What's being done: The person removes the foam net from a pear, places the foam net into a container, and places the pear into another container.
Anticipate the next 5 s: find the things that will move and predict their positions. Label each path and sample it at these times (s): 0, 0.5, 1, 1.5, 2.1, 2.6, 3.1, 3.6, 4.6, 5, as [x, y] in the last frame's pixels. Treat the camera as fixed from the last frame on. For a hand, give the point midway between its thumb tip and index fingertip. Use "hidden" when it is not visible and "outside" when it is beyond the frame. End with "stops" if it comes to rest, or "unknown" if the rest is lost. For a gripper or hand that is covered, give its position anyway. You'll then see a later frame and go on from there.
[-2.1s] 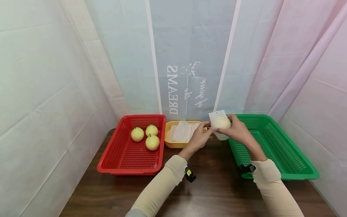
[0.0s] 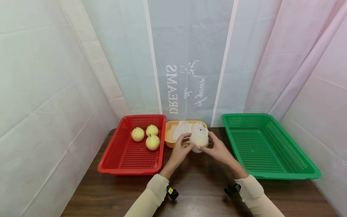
yellow pear: [200, 139] [195, 146] [192, 151] [190, 154] stops
white foam net sleeve: [199, 139] [195, 146] [192, 151] [190, 154] stops
left hand: [197, 139] [193, 145] [191, 150] [189, 155] [189, 156] [189, 155] [191, 152] [192, 149] [196, 148] [197, 149]
right hand: [203, 140] [200, 146] [196, 151] [194, 155] stops

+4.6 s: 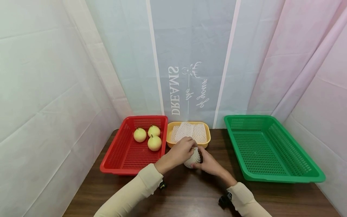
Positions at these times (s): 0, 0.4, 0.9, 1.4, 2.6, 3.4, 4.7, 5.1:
yellow pear: [191, 157] [191, 157] [191, 157] [191, 157] [190, 156] [190, 155] [189, 152] [188, 150]
left hand: [198, 149] [199, 150] [195, 155] [196, 157] [195, 157] [195, 157] [193, 153] [192, 151]
right hand: [195, 158] [195, 157] [195, 158] [197, 159] [201, 162] stops

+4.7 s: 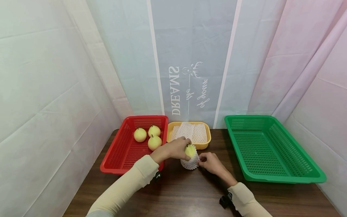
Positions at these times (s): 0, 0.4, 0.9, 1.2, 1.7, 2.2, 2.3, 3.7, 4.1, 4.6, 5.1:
yellow pear: [189, 152] [188, 150] [187, 149] [186, 147] [186, 144] [184, 141] [184, 141] [176, 135] [173, 134] [168, 133] [162, 132]
white foam net sleeve: [190, 160] [190, 159] [190, 159] [190, 159] [190, 158] [190, 157] [190, 156] [194, 145] [195, 141] [195, 137] [195, 132]
left hand: [193, 153] [193, 151] [191, 149] [190, 148] [190, 146] [188, 142] [188, 142] [180, 135] [177, 135] [173, 133] [167, 133]
right hand: [201, 164] [201, 165] [201, 165] [201, 165] [201, 165] [201, 164] [201, 164] [204, 151] [204, 148] [204, 144] [204, 140]

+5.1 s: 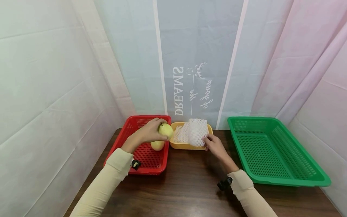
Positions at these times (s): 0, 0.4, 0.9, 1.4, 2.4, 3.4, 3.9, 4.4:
yellow pear: [165, 132] [160, 131] [155, 131] [149, 132] [145, 137] [142, 143] [142, 144] hidden
left hand: [170, 133] [165, 132] [158, 131] [153, 132] [149, 137] [145, 143] [145, 143] unknown

